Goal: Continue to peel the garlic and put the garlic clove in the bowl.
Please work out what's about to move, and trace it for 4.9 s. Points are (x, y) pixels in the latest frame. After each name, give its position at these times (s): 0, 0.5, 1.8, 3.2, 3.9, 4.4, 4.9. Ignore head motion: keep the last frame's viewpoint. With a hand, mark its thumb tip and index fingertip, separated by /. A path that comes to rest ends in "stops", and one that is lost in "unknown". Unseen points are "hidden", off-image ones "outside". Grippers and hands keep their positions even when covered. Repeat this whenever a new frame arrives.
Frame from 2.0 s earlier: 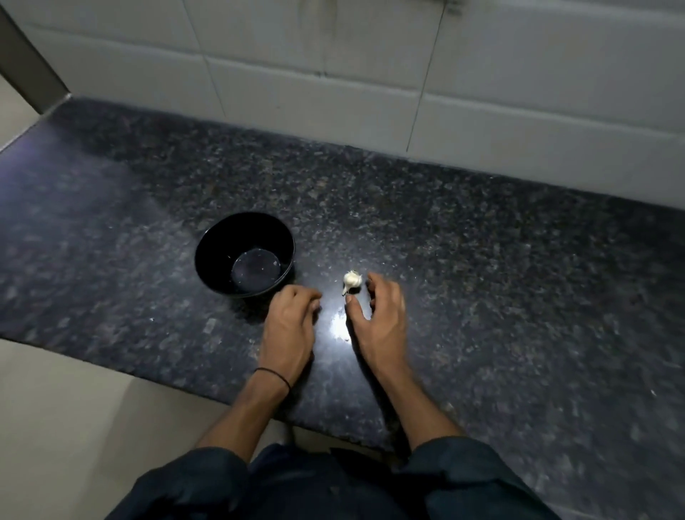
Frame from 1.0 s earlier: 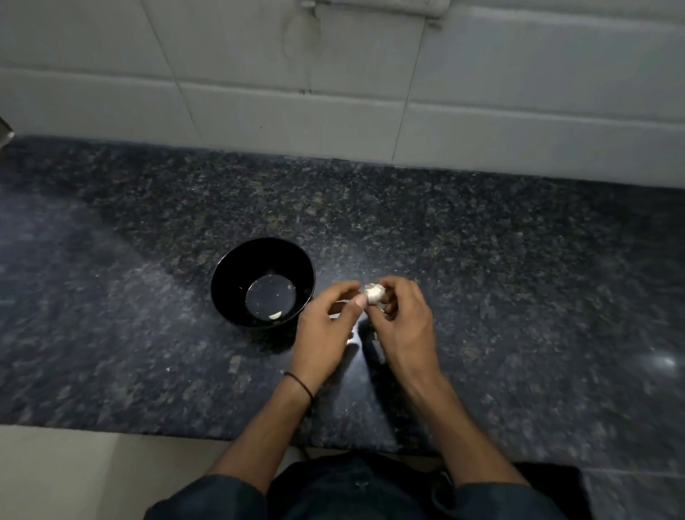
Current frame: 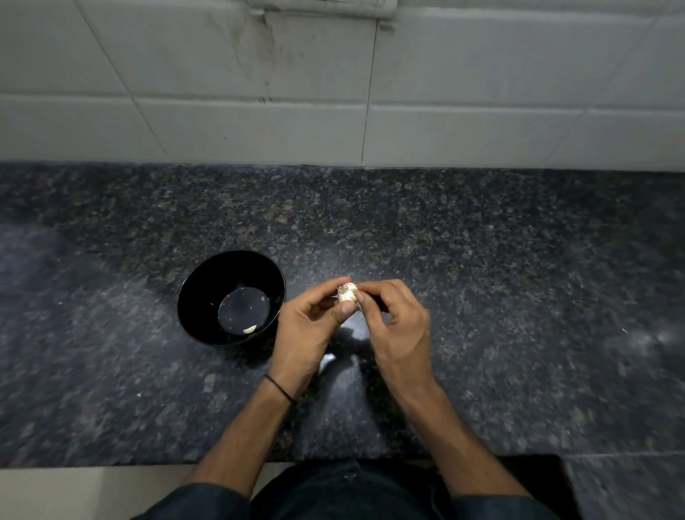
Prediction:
white garlic bulb: (347, 293) (354, 287) (356, 291) (352, 289) (348, 299) (349, 306) (339, 328)
small garlic clove: hidden hidden hidden hidden (389, 297) (384, 311) (374, 312)
left hand: (353, 306)/(346, 281) (358, 305)/(347, 276) (359, 301)/(353, 279) (355, 301)/(343, 280) (351, 303)/(347, 294) (361, 313)/(352, 296) (371, 317)/(373, 303)
right hand: (363, 292)/(358, 289) (384, 281)/(375, 278) (371, 289)/(369, 279) (372, 294)/(366, 290) (390, 305)/(392, 299) (387, 313)/(389, 305) (378, 316)/(376, 307)

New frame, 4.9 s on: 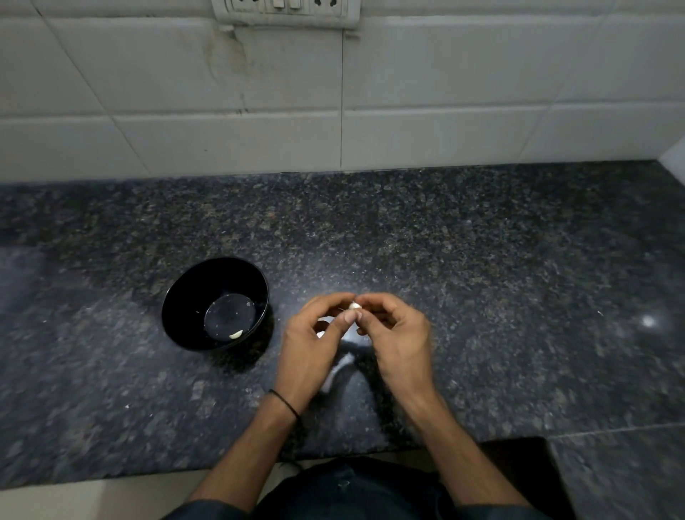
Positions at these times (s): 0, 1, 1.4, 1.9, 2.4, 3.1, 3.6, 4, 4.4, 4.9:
left hand: (352, 313)/(353, 299) (347, 316)/(352, 304) (347, 316)/(352, 306) (347, 319)/(349, 306) (341, 317)/(345, 306) (353, 317)/(358, 310) (349, 316)/(354, 318) (352, 314)/(356, 323) stops
right hand: (358, 312)/(355, 302) (359, 311)/(353, 317) (360, 308)/(353, 317) (364, 319)/(358, 326) (367, 329)/(362, 338) (361, 310)/(357, 313) (360, 310)/(355, 316) (363, 307)/(362, 318) (365, 308)/(361, 320) (369, 306)/(366, 318)

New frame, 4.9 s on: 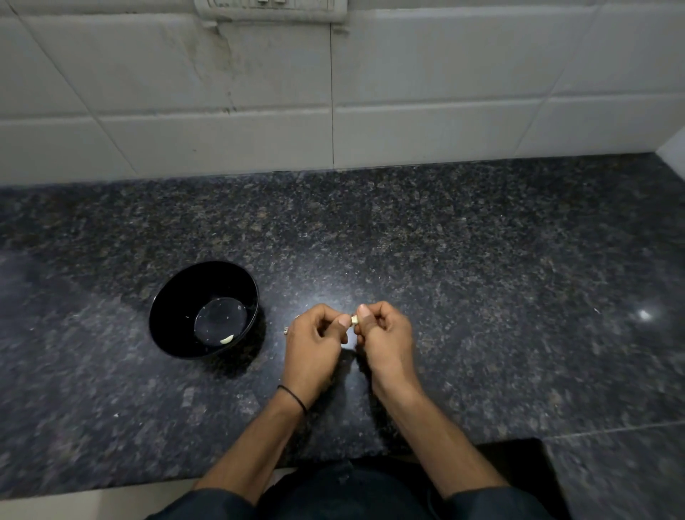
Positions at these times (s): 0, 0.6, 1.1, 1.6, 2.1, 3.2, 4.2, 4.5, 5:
left hand: (344, 317)/(345, 330) (342, 315)/(345, 331) (339, 312)/(336, 329) (335, 314)/(331, 330) (341, 333)/(351, 332) (349, 324)/(354, 330) (348, 316)/(353, 315) (349, 320)/(353, 318) (350, 324)/(358, 325)
right hand: (361, 309)/(357, 321) (358, 313)/(355, 322) (357, 315)/(355, 323) (357, 321)/(353, 327) (366, 324)/(359, 329) (370, 320)/(360, 327) (365, 316)/(361, 325) (368, 321)/(365, 322) (373, 323)/(368, 326)

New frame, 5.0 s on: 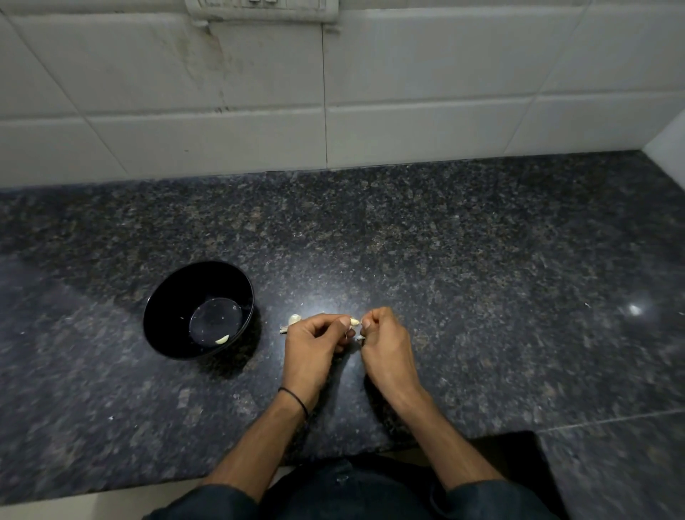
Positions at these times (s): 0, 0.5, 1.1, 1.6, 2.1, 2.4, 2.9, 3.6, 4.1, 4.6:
left hand: (346, 321)/(353, 323) (343, 322)/(349, 322) (340, 333)/(340, 335) (349, 329)/(355, 317) (347, 330)/(354, 320) (344, 332)/(352, 321) (345, 331)/(350, 323) (336, 328)/(346, 321) (337, 326)/(348, 318) (341, 327)/(352, 319)
right hand: (369, 320)/(364, 324) (354, 319)/(350, 328) (368, 324)/(361, 327) (362, 323)/(357, 327) (361, 327)/(353, 331) (362, 326)/(354, 333) (362, 327)/(355, 336) (365, 325)/(362, 337) (342, 323)/(348, 328) (352, 317)/(354, 330)

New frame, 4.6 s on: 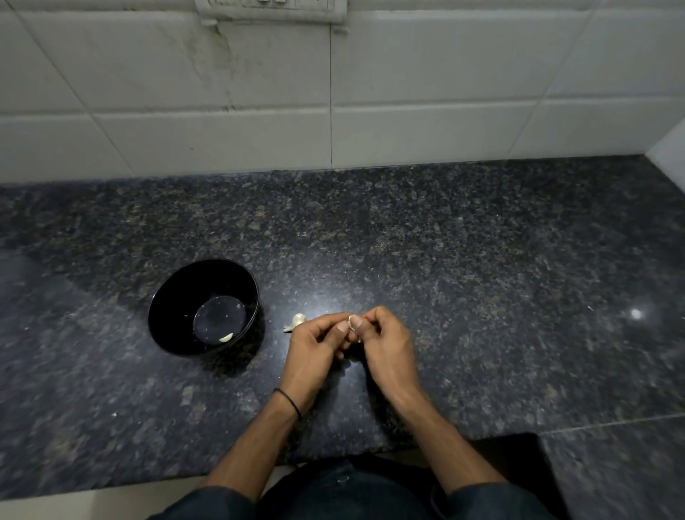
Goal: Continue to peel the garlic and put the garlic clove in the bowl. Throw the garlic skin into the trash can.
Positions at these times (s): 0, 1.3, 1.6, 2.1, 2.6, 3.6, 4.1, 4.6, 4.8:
small garlic clove: (351, 321) (327, 334) (327, 336) (298, 349) stops
papery garlic skin scraps: hidden hidden (360, 342) (343, 347) (359, 352) (393, 361) (409, 408) outside outside
left hand: (345, 327)/(356, 319) (325, 341)/(331, 328) (325, 343)/(330, 334) (303, 353)/(301, 346) (302, 364)/(295, 344) (336, 375)/(337, 368) (357, 392)/(366, 389) outside outside
right hand: (356, 316)/(359, 329) (349, 330)/(346, 332) (374, 330)/(356, 323) (358, 334)/(339, 325) (372, 376)/(355, 365) (391, 350)/(388, 340) (412, 403)/(420, 390) outside outside

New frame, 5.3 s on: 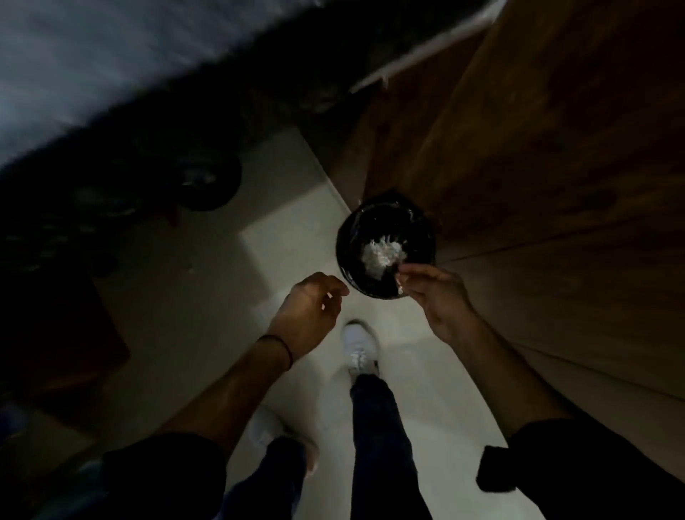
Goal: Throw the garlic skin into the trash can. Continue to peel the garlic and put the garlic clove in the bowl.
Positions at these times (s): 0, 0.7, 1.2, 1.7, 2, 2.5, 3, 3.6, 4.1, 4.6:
left hand: (333, 298)/(346, 296) (358, 264)/(363, 261) (361, 259)/(368, 256) (360, 260)/(368, 257) (327, 267)/(334, 259) outside unknown
right hand: (401, 284)/(399, 271) (395, 257)/(389, 252) (398, 255)/(392, 250) (395, 257)/(390, 250) (376, 263)/(361, 254) outside unknown

